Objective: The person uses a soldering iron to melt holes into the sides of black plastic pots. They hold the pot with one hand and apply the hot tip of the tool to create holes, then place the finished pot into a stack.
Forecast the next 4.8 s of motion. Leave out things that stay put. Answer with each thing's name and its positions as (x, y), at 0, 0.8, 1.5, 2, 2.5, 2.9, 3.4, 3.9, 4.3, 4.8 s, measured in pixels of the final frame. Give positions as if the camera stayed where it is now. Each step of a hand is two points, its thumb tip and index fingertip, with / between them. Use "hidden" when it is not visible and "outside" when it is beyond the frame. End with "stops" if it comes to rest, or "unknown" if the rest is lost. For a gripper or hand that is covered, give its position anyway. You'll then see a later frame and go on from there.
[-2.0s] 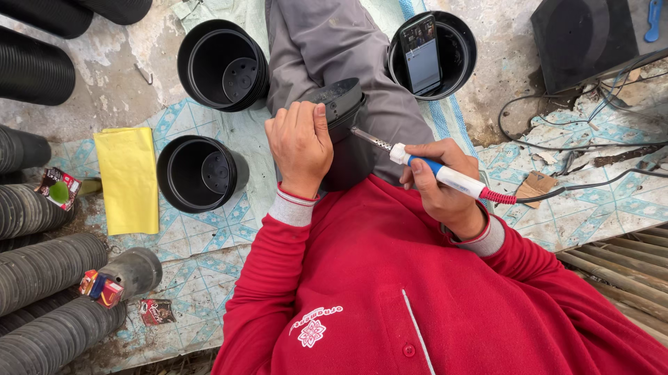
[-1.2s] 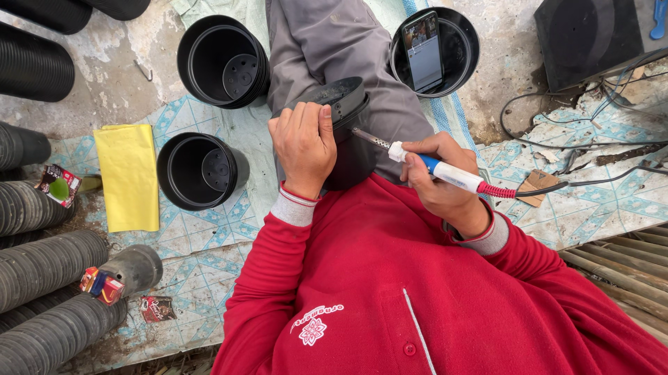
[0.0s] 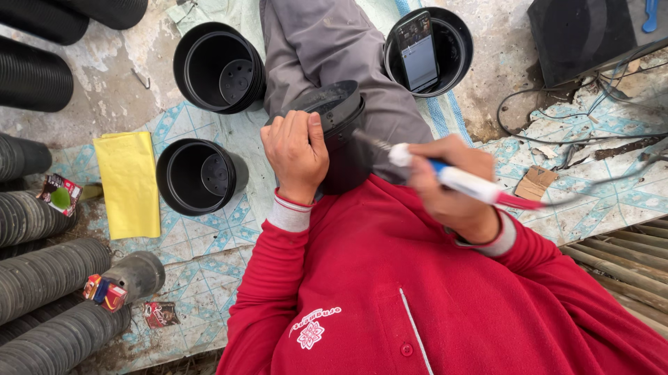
white and blue soldering iron: (436, 169) (444, 72) (445, 162) (416, 167) (405, 171) (399, 170) (398, 168) (442, 87) (417, 95) (433, 146)
dusty grey-black plastic pot: (328, 119) (367, 133) (313, 116) (314, 115) (314, 116) (313, 116) (313, 115) (339, 151) (345, 136) (308, 116)
black plastic pot: (338, 146) (367, 173) (326, 141) (328, 139) (326, 140) (326, 140) (325, 140) (349, 190) (348, 176) (322, 143)
left hand: (314, 113)/(311, 128) (360, 200)/(322, 120) (343, 143)/(319, 107) (344, 145)/(325, 99) (342, 148)/(324, 106) (342, 148)/(325, 106) (345, 150)/(326, 109) (293, 209)/(279, 140) (329, 201)/(294, 125) (332, 157)/(305, 120)
right hand: (418, 154)/(420, 150) (438, 65)/(434, 55) (430, 151)/(426, 143) (401, 155)/(398, 150) (384, 160)/(388, 154) (378, 160)/(385, 154) (378, 159)/(384, 153) (448, 80)/(430, 73) (418, 88)/(409, 82) (424, 142)/(424, 127)

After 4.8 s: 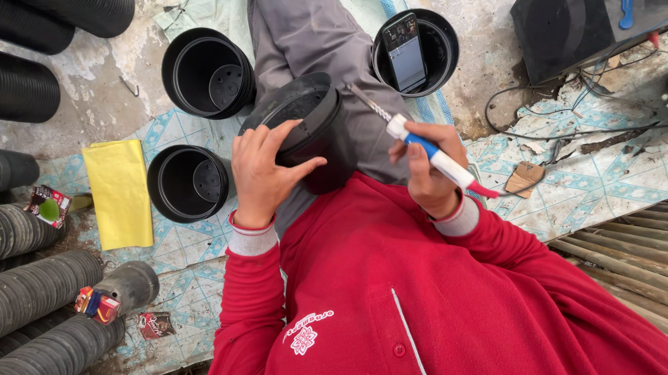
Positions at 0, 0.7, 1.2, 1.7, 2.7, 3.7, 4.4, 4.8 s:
white and blue soldering iron: (423, 145) (407, 168) (402, 167) (398, 172) (505, 173) (596, 128) (588, 128) (585, 127)
dusty grey-black plastic pot: (299, 119) (306, 115) (305, 116) (306, 119) (279, 133) (180, 72) (145, 85) (119, 192)
black plastic pot: (313, 146) (319, 139) (318, 141) (318, 143) (296, 161) (204, 75) (207, 69) (207, 69)
left hand: (323, 159)/(295, 123) (329, 148)/(306, 104) (330, 148)/(305, 104) (328, 153)/(310, 114) (261, 175)/(238, 137) (219, 110)/(209, 94) (188, 112)/(152, 92) (176, 210)/(167, 204)
right hand: (414, 142)/(413, 127) (394, 161)/(390, 154) (390, 158)/(387, 151) (380, 161)/(383, 155) (474, 155)/(491, 162) (620, 121)/(592, 121) (611, 118)/(583, 124) (610, 116)/(581, 122)

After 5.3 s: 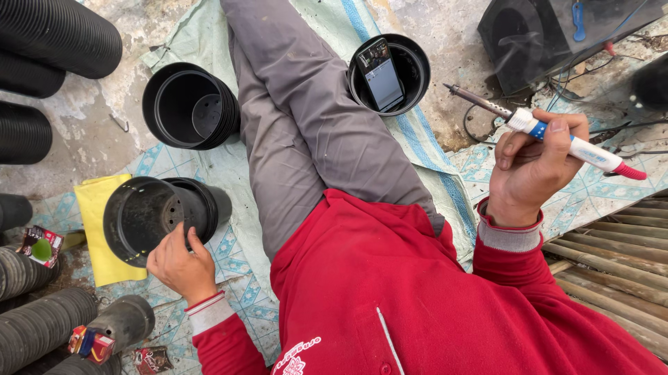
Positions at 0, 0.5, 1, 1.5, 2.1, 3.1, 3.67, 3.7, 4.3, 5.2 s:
white and blue soldering iron: (545, 132) (545, 134) (543, 133) (548, 130) (546, 127) (549, 126) (499, 74) (498, 72) (415, 136) (417, 178)
dusty grey-black plastic pot: (152, 219) (169, 216) (168, 216) (157, 216) (167, 217) (161, 216) (132, 204) (135, 202) (295, 160) (297, 137)
black plastic pot: (184, 214) (184, 214) (184, 214) (180, 212) (183, 214) (181, 212) (168, 193) (171, 190) (331, 163) (309, 163)
left hand: (192, 228)/(185, 226) (213, 218)/(199, 216) (209, 216)/(199, 216) (193, 214)/(181, 217) (208, 215)/(196, 219) (201, 215)/(190, 220) (166, 218)/(155, 229) (160, 220)/(151, 231) (316, 206)/(278, 185) (288, 129)/(287, 126)
right hand: (566, 121)/(541, 128) (566, 124)/(541, 129) (565, 121)/(541, 128) (570, 118)/(544, 125) (569, 114)/(541, 124) (572, 114)/(545, 123) (557, 117)/(535, 143) (556, 118)/(532, 142) (427, 142)/(421, 113) (409, 171)/(402, 165)

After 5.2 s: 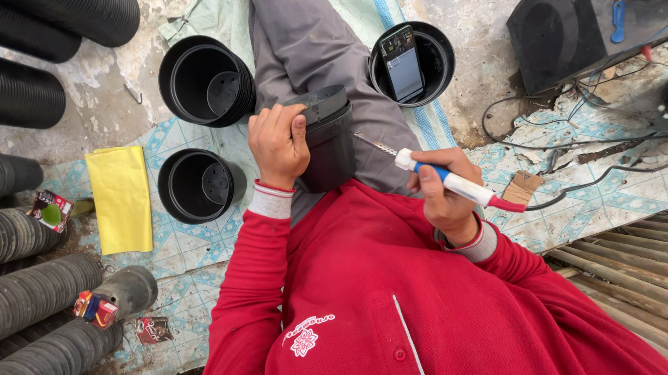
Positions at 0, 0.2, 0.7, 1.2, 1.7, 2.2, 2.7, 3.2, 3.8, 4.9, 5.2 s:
white and blue soldering iron: (433, 172) (415, 173) (406, 171) (403, 169) (396, 161) (389, 157) (442, 165) (410, 82) (382, 112) (460, 142) (412, 159)
dusty grey-black plastic pot: (313, 121) (315, 122) (313, 122) (313, 122) (312, 123) (310, 123) (307, 119) (339, 156) (327, 165) (303, 115) (301, 119)
black plastic pot: (325, 149) (326, 151) (326, 150) (326, 150) (324, 151) (323, 151) (319, 148) (346, 192) (330, 204) (320, 143) (316, 147)
left hand: (305, 112)/(305, 110) (310, 114)/(309, 114) (311, 113)/(310, 114) (311, 113)/(309, 113) (308, 116)/(307, 115) (307, 118)/(306, 116) (279, 118)/(284, 122) (251, 148)/(285, 153) (325, 214)/(296, 154) (314, 140)/(282, 103) (318, 147)/(292, 110)
right hand: (425, 165)/(419, 158) (403, 165)/(398, 158) (392, 164)/(389, 157) (389, 163)/(387, 155) (377, 152)/(379, 148) (369, 148)/(373, 146) (424, 149)/(421, 142) (425, 80)/(406, 71) (382, 109)/(375, 99) (457, 139)/(448, 130) (402, 153)/(396, 146)

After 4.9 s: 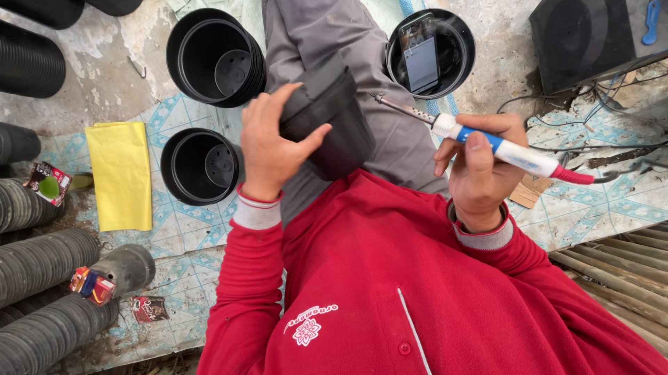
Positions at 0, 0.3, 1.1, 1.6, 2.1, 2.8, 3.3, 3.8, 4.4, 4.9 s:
white and blue soldering iron: (478, 139) (426, 153) (414, 156) (405, 160) (394, 162) (406, 63) (407, 86) (434, 161) (416, 160) (407, 159)
dusty grey-black plastic pot: (316, 100) (313, 105) (319, 109) (315, 112) (314, 112) (341, 124) (336, 128) (317, 104) stops
black plastic pot: (332, 130) (327, 135) (333, 138) (329, 141) (327, 142) (351, 170) (346, 169) (329, 134) stops
left hand: (325, 127)/(295, 87) (329, 134)/(305, 94) (329, 140)/(317, 93) (330, 148)/(322, 103) (330, 150)/(322, 107) (290, 168)/(278, 102) (350, 174)/(334, 118) (338, 138)/(315, 94) (340, 139)/(317, 92) (339, 141)/(319, 97)
right hand: (476, 135)/(466, 125) (417, 146)/(411, 138) (399, 151)/(396, 142) (387, 153)/(387, 144) (375, 155)/(377, 144) (422, 50)/(402, 45) (395, 83)/(393, 69) (421, 152)/(418, 142) (401, 153)/(398, 144) (389, 151)/(389, 143)

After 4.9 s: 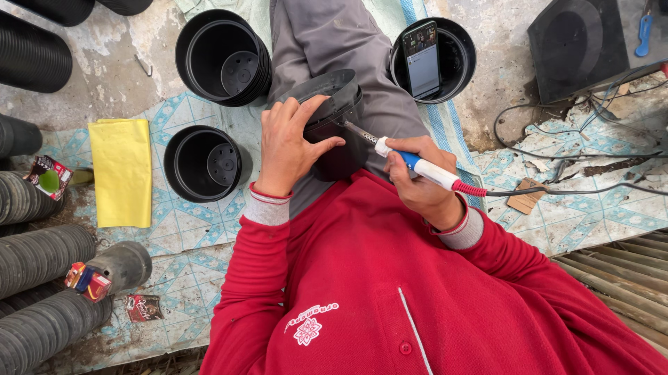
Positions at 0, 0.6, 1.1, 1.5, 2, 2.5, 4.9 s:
white and blue soldering iron: (409, 159) (397, 157) (449, 176) (602, 139) (654, 137) (629, 126) hidden
dusty grey-black plastic pot: (322, 107) (319, 108) (307, 108) (193, 103) (121, 46) (181, 44) (180, 159)
black plastic pot: (333, 135) (331, 136) (322, 135) (217, 135) (165, 55) (209, 55) (228, 61)
left hand: (342, 142)/(325, 97) (341, 141)/(322, 101) (312, 151)/(281, 111) (151, 167)/(140, 131) (168, 110)/(127, 96) (222, 101)/(214, 83) (225, 163)/(217, 171)
right hand: (392, 152)/(392, 143) (379, 150)/(380, 141) (433, 163)/(432, 151) (626, 144)/(595, 130) outside/(647, 130) (647, 129)/(620, 128) unknown

